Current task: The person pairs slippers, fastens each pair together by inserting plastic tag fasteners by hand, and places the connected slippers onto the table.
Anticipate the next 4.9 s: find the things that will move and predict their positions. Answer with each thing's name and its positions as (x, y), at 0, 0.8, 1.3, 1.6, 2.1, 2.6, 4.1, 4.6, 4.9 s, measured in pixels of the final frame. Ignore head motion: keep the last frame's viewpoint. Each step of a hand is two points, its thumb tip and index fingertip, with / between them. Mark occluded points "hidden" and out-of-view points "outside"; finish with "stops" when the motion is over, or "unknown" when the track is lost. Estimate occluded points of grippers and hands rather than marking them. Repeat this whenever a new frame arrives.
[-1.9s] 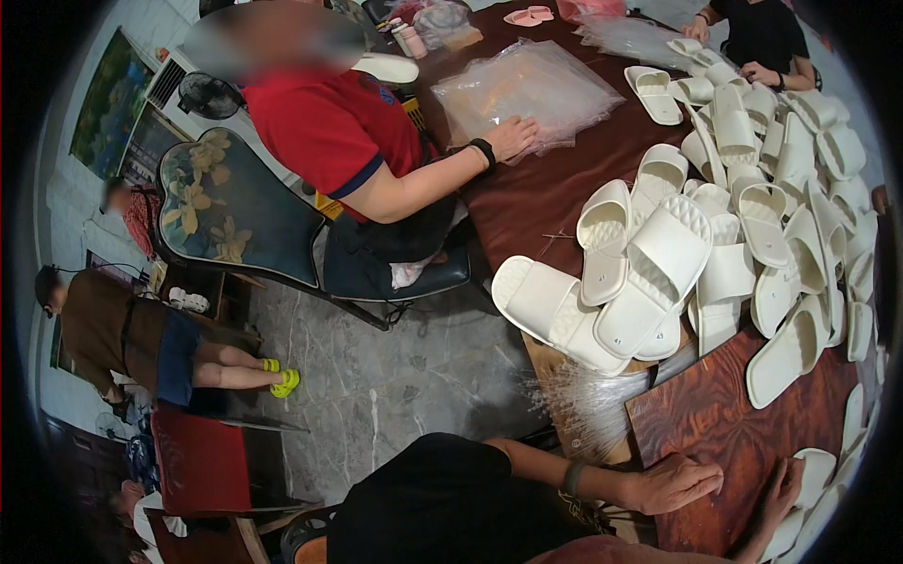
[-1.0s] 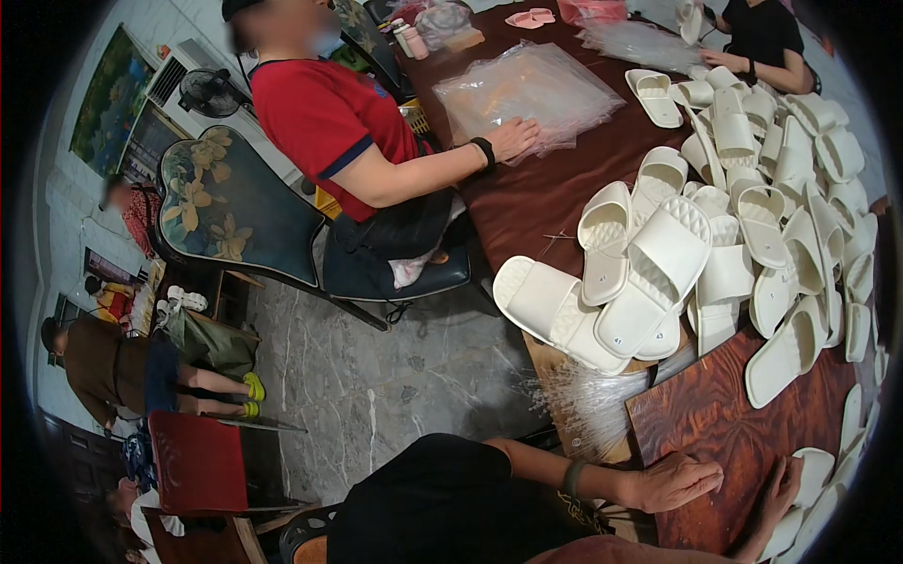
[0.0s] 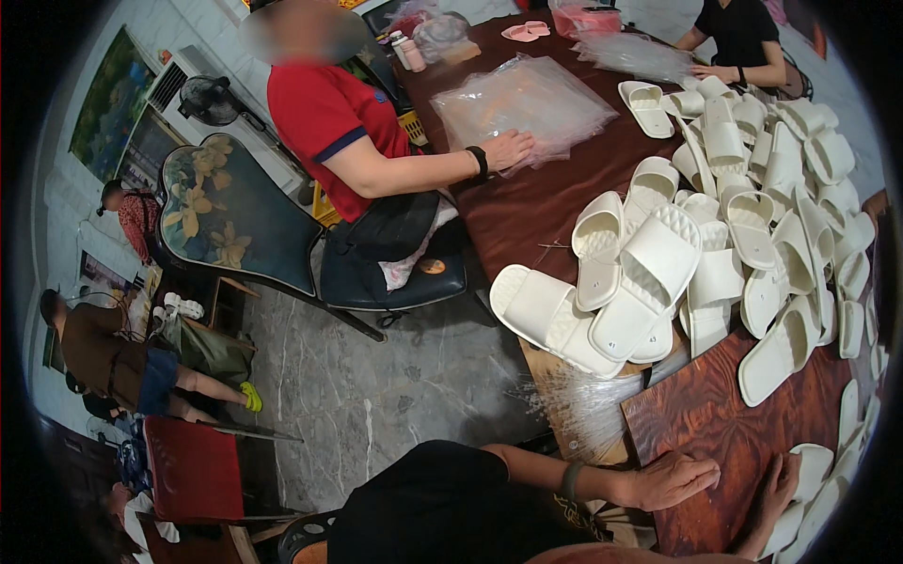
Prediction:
white slide slipper: (800, 485) (800, 485) (800, 485) (800, 485) (800, 485) (811, 478) (724, 451) (725, 466) (725, 466)
left hand: (713, 476)/(707, 481) (707, 479)/(709, 482) (714, 465)/(739, 422) (744, 488)/(776, 434) (753, 544)/(777, 537) (795, 497)/(806, 487) (702, 541)/(722, 520) (677, 559)/(685, 555) (674, 550)/(677, 549)
right hand: (784, 456)/(779, 468) (781, 464)/(780, 465) (707, 480)/(714, 460) (744, 493)/(743, 471) unknown

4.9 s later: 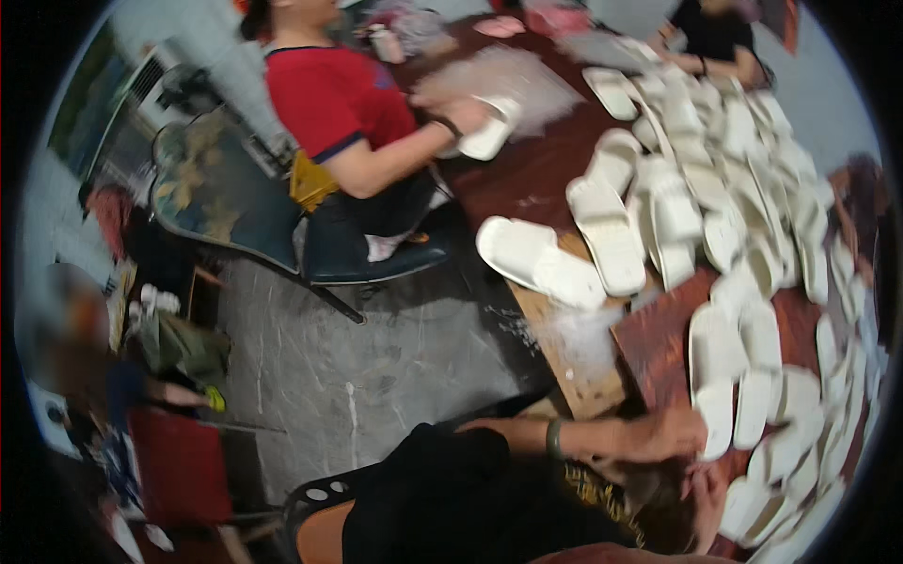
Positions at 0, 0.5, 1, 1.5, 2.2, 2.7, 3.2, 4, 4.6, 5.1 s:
white slide slipper: (714, 374) (714, 374) (692, 381) (693, 379) (698, 370) (693, 369) (693, 367) (695, 369) (705, 389) (705, 389)
thin clear plastic tag fastener: hidden (720, 468) (730, 436) (721, 452) (716, 366) hidden hidden hidden (748, 312) hidden
left hand: (690, 450)/(692, 450) (709, 401)/(709, 397) (703, 313)/(702, 304) (695, 312)/(696, 302) (701, 289)/(691, 295) (704, 283)/(691, 289) (714, 289)/(694, 284) (703, 275)/(697, 278) (756, 303)/(747, 307) (751, 302)/(743, 309)
right hand: (700, 470)/(688, 475) (724, 484)/(728, 476) (732, 451)/(733, 446) (725, 464)/(728, 457) (720, 381)/(720, 372) (712, 376)/(710, 374) (714, 373)/(713, 371) (716, 379)/(717, 372) (718, 453)/(733, 438) (698, 458)/(715, 442)

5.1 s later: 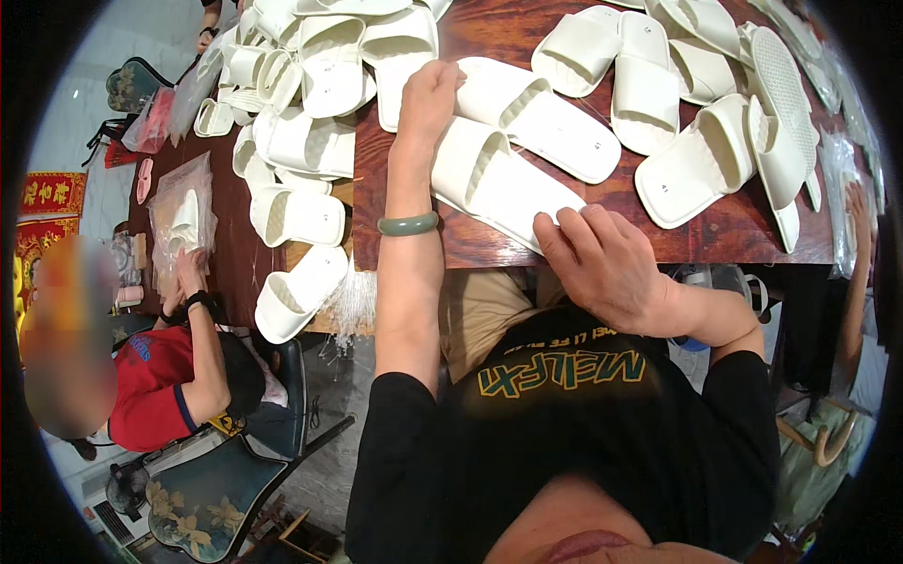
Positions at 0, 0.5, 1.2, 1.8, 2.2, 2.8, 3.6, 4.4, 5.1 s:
white slide slipper: (536, 117) (532, 114) (521, 112) (511, 112) (514, 111) (510, 111) (535, 117) stops
thin clear plastic tag fastener: hidden hidden (467, 78) (429, 79) (435, 82) (437, 69) (441, 49) (440, 61) (441, 65)
left hand: (454, 67)/(460, 78) (450, 66)/(458, 75) (455, 65)/(469, 74) (409, 55)/(424, 57) (419, 66)/(427, 71) (404, 58)/(411, 60) (416, 50)/(434, 48) (422, 64)/(437, 69) (422, 66)/(435, 75)
right hand: (567, 249)/(556, 222) (568, 204)/(560, 190) (545, 132)/(527, 123) (533, 131)/(521, 122) (530, 128)/(515, 117) (532, 128)/(519, 115) (455, 51)/(454, 46) (448, 61)/(447, 54) (448, 65)/(446, 58)

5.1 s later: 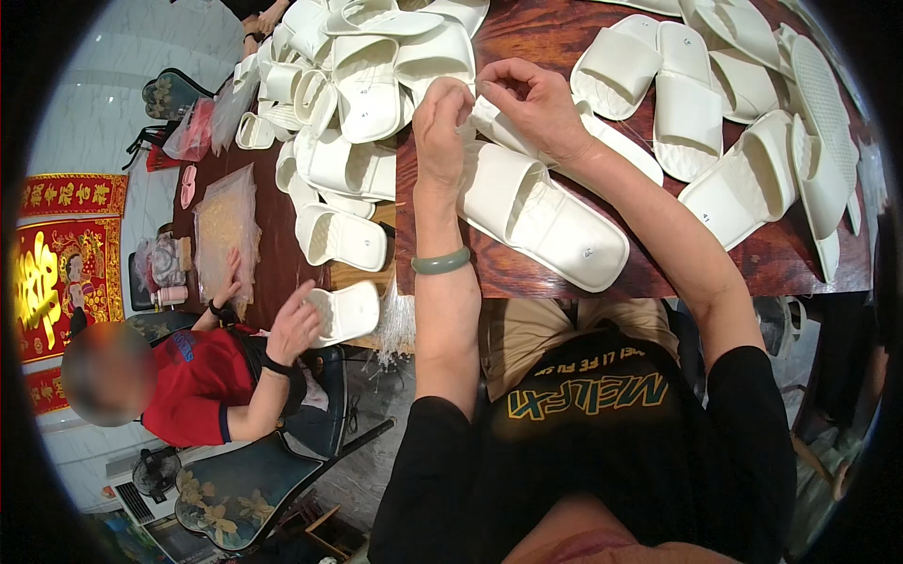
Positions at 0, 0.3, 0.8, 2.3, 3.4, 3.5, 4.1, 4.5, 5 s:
white slide slipper: (542, 216) (542, 216) (542, 216) (542, 216) (301, 316) (295, 307) (298, 401) hidden hidden
white slide slipper: (578, 141) (578, 141) (578, 141) (578, 141) (331, 227) (325, 224) (329, 264) hidden hidden
thin clear plastic tag fastener: hidden hidden hidden hidden hidden hidden hidden (269, 341) (275, 253)
left hand: (456, 91)/(470, 100) (459, 93)/(473, 102) (472, 84)/(479, 104) (259, 140)/(271, 127) (282, 221)/(279, 222) (259, 238)/(258, 237) (298, 232)/(291, 216) (405, 496)/(307, 320) (322, 141)/(328, 86)
right hand: (483, 89)/(481, 81) (484, 89)/(482, 83) (487, 87)/(484, 79) (538, 41)/(535, 48) (520, 37)/(516, 43) (503, 45)/(502, 52) (518, 193)/(456, 195) (797, 462)/(764, 415) (825, 287)/(787, 278)

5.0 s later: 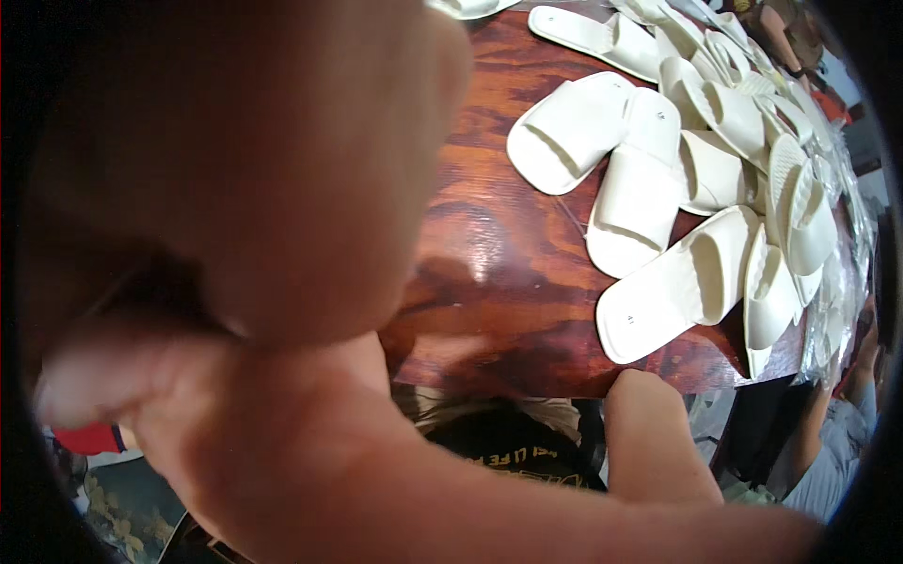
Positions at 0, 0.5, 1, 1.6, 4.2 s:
thin clear plastic tag fastener: (92, 466) (79, 371) hidden (52, 374) hidden

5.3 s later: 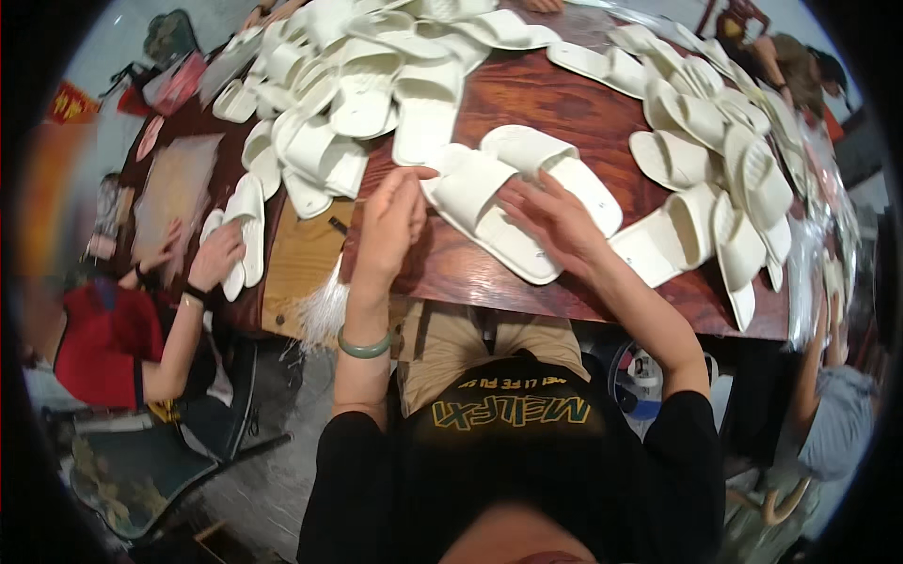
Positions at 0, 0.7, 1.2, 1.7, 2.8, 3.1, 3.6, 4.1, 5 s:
thin clear plastic tag fastener: hidden hidden (571, 261) (530, 209) (449, 168) (429, 159) (427, 156) (427, 153) (421, 162)
left hand: (414, 176)/(434, 175) (541, 253)/(566, 239) (448, 187)/(465, 172) (435, 167)/(439, 165) (437, 158)/(437, 157) (427, 154)/(432, 150) (423, 151)/(431, 147) (428, 159)/(427, 141) (405, 143)/(397, 131)
right hand: (530, 186)/(529, 173) (546, 305)/(536, 266) (587, 267)/(585, 257) (545, 223)/(545, 220) (505, 199)/(503, 193) (505, 198)/(503, 192) (504, 196)/(502, 190) (504, 198)/(502, 192) (542, 236)/(547, 237)

